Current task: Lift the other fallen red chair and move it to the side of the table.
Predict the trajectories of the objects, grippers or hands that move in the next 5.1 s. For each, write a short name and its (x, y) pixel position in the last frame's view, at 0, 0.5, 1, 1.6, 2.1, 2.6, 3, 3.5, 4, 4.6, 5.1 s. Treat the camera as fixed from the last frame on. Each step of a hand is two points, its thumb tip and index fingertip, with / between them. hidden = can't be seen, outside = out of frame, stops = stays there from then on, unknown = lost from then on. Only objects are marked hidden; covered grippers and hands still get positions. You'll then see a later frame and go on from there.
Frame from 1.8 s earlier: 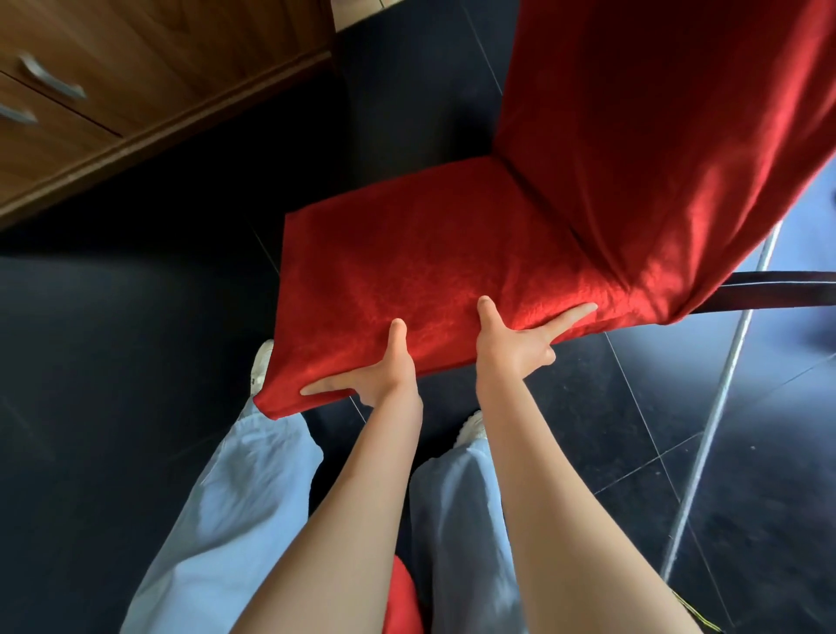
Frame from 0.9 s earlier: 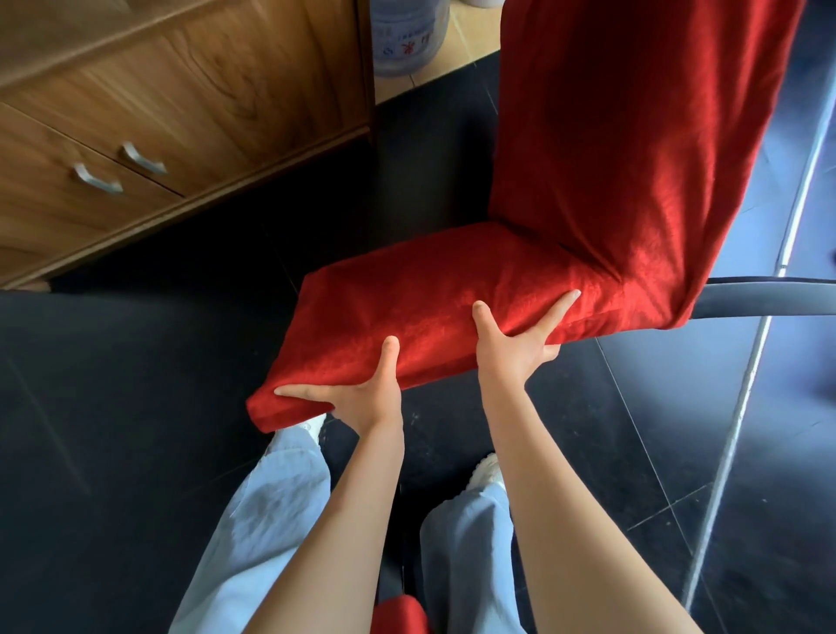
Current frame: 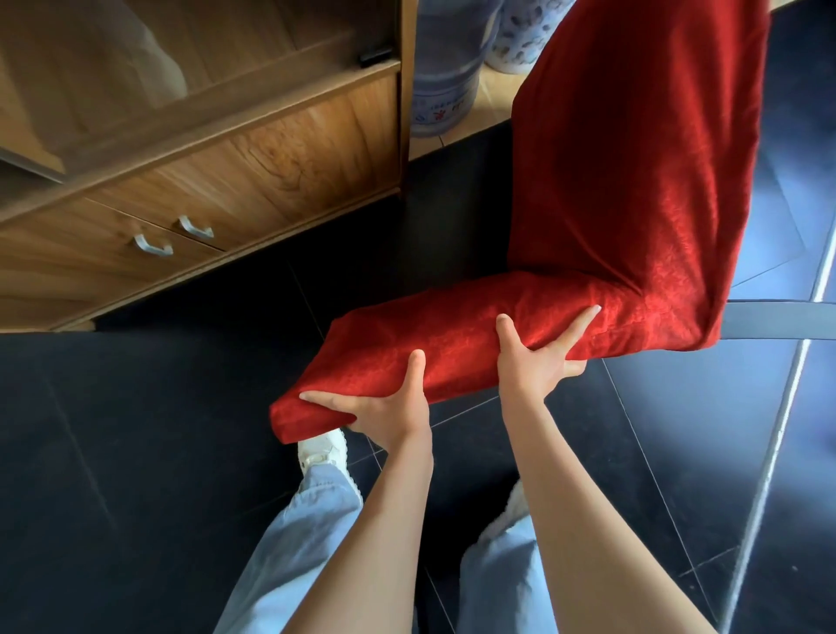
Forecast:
red fabric-covered chair: (562, 288) (568, 262) (560, 248) (555, 261) (531, 278) (539, 280) (543, 280) (545, 282) (562, 279) (592, 314) (750, 360)
left hand: (416, 345)/(301, 395) (414, 317)/(296, 368) (408, 300)/(290, 349) (345, 358)/(289, 326) (354, 393)/(318, 317) (355, 394)/(323, 309) (352, 396)/(319, 304) (350, 388)/(325, 311) (346, 387)/(343, 330) (306, 423)/(302, 370) (310, 467)/(303, 392)
right hand: (501, 309)/(598, 300) (498, 282)/(596, 276) (489, 267)/(586, 255) (422, 317)/(466, 247) (412, 378)/(392, 276) (420, 377)/(408, 261) (427, 371)/(410, 280) (415, 370)/(418, 292) (427, 372)/(449, 309) (411, 405)/(452, 339) (467, 430)/(520, 327)

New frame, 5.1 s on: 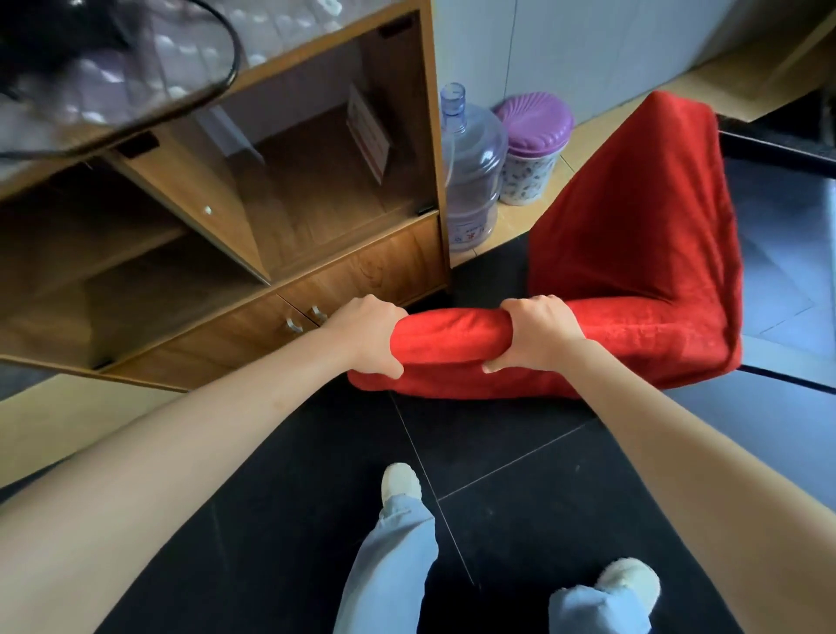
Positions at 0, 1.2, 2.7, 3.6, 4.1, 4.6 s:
red fabric-covered chair: (594, 307) (774, 267) (813, 275) (831, 362) (807, 374) (781, 364)
left hand: (400, 370)/(396, 341) outside outside outside outside outside
right hand: (476, 368)/(502, 321) outside outside outside outside outside

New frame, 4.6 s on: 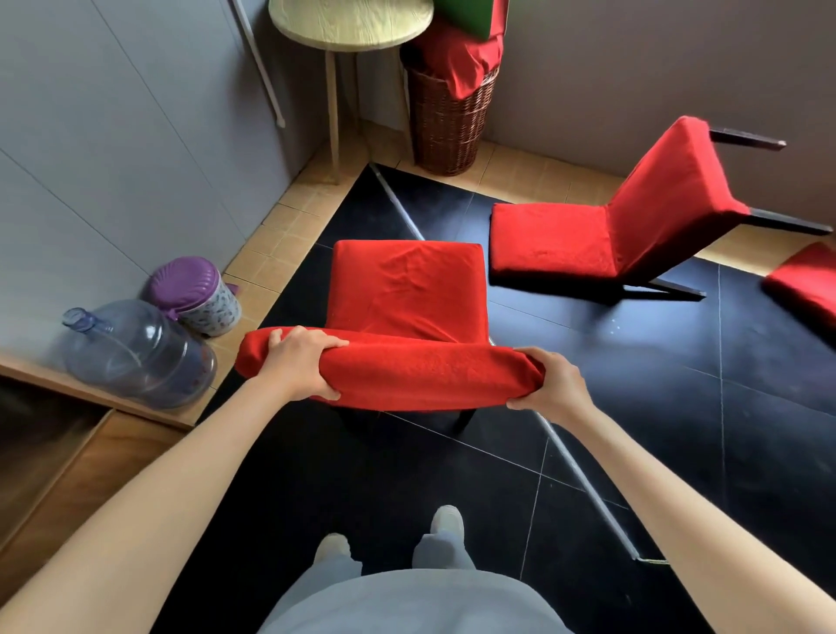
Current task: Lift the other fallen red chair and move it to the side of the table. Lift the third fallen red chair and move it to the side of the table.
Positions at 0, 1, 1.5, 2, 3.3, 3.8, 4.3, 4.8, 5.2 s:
red fabric-covered chair: (405, 344) (375, 352) (372, 362) stops
left hand: (342, 397)/(347, 342) (202, 399)/(232, 343) (242, 382)/(259, 315) (418, 358)/(425, 303) (570, 163)/(557, 143) (578, 161)/(559, 149) (557, 227)/(541, 212) (537, 268)/(520, 259) (540, 262)/(517, 262)
right hand: (505, 409)/(509, 354) (352, 467)/(380, 412) (366, 451)/(412, 390) (523, 420)/(562, 374) (636, 185)/(658, 179) (626, 180)/(642, 179) (587, 234)/(605, 233) (574, 263)/(597, 266) (571, 265)/(598, 271)

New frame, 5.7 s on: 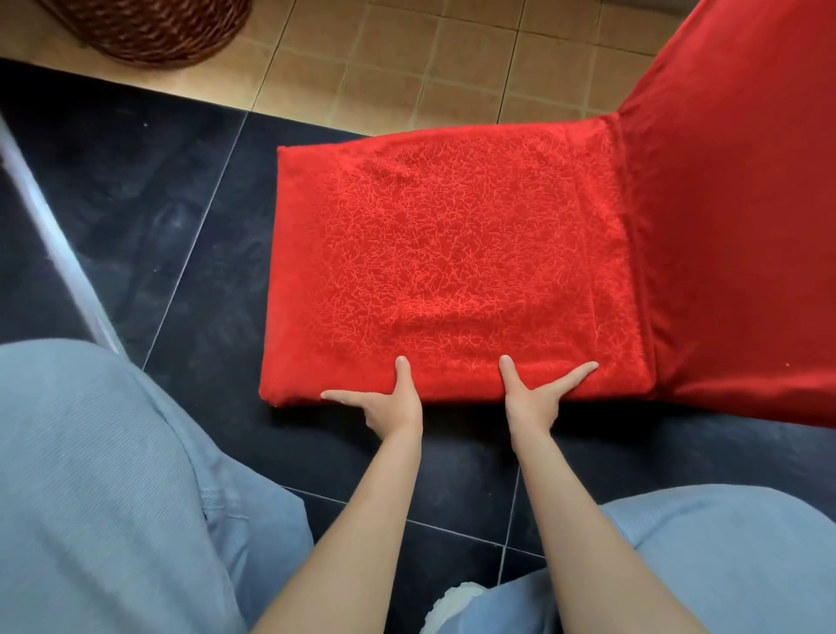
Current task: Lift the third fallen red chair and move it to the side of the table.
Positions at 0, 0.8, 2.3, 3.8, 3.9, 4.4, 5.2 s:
red fabric-covered chair: (614, 255) (616, 253) (524, 330) (526, 137) (533, 127) (487, 54) (425, 107)
left hand: (402, 355)/(326, 396) (405, 353)/(320, 394) (82, 440)/outside outside outside outside outside
right hand: (502, 356)/(596, 367) (504, 356)/(593, 366) (308, 427)/(498, 442) (251, 111)/(454, 110) (238, 118)/(446, 115) outside/(183, 60) outside/(66, 193)

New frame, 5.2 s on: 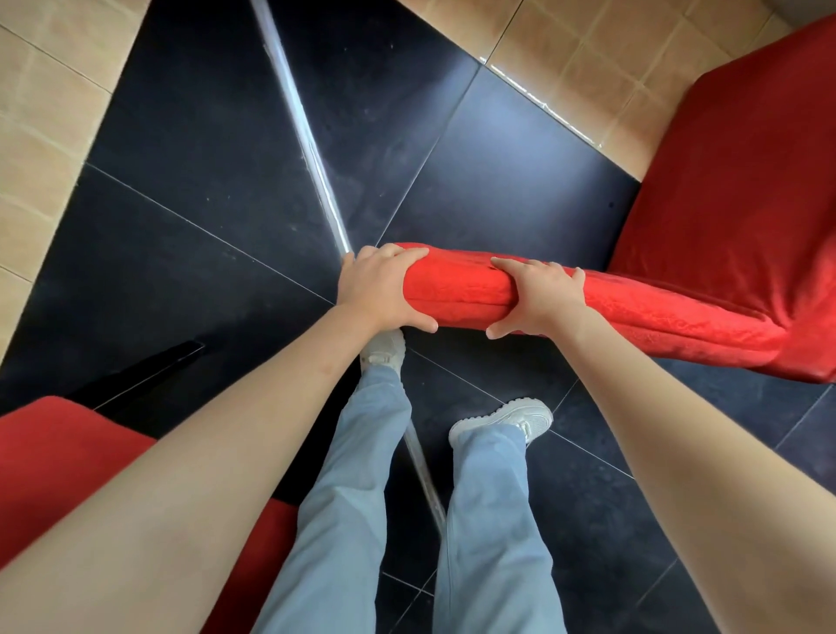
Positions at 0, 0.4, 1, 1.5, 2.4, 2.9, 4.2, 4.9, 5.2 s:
red fabric-covered chair: (686, 307) (688, 307) (692, 310) (689, 313) (781, 327) outside hidden hidden hidden
left hand: (441, 327)/(424, 248) (427, 339)/(418, 248) (431, 333)/(415, 257) (424, 325)/(415, 254) (476, 315)/(445, 275) (695, 408)/(673, 361) unknown
right hand: (483, 335)/(491, 258) (491, 339)/(490, 263) (485, 329)/(494, 268) (490, 321)/(499, 272) (547, 312)/(571, 278) (760, 381)/outside outside outside outside

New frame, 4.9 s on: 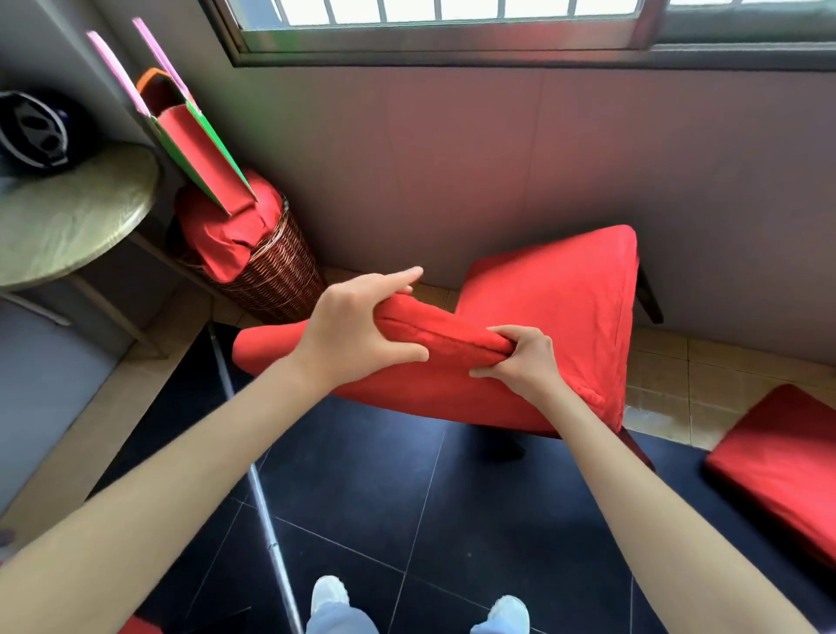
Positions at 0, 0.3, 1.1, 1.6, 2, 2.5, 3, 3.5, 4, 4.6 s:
red fabric-covered chair: (496, 359) (543, 353) (612, 368) (675, 398) (668, 440) (623, 425) (501, 442) (325, 498) (241, 557) outside
left hand: (424, 357)/(416, 273) (521, 373)/(492, 301) (478, 426)/(469, 290) (573, 422)/(582, 302) (562, 445)/(587, 329) (531, 422)/(598, 323) (434, 421)/(498, 352) (268, 464)/(334, 401) (181, 513)/(245, 445) outside/(243, 562)
right hand: (467, 376)/(475, 336) (536, 389)/(541, 346) (667, 440)/(734, 274) (800, 494)/outside (760, 565)/outside (722, 560)/(788, 424) (563, 587)/(669, 490) outside/(443, 565) outside/(337, 621) outside

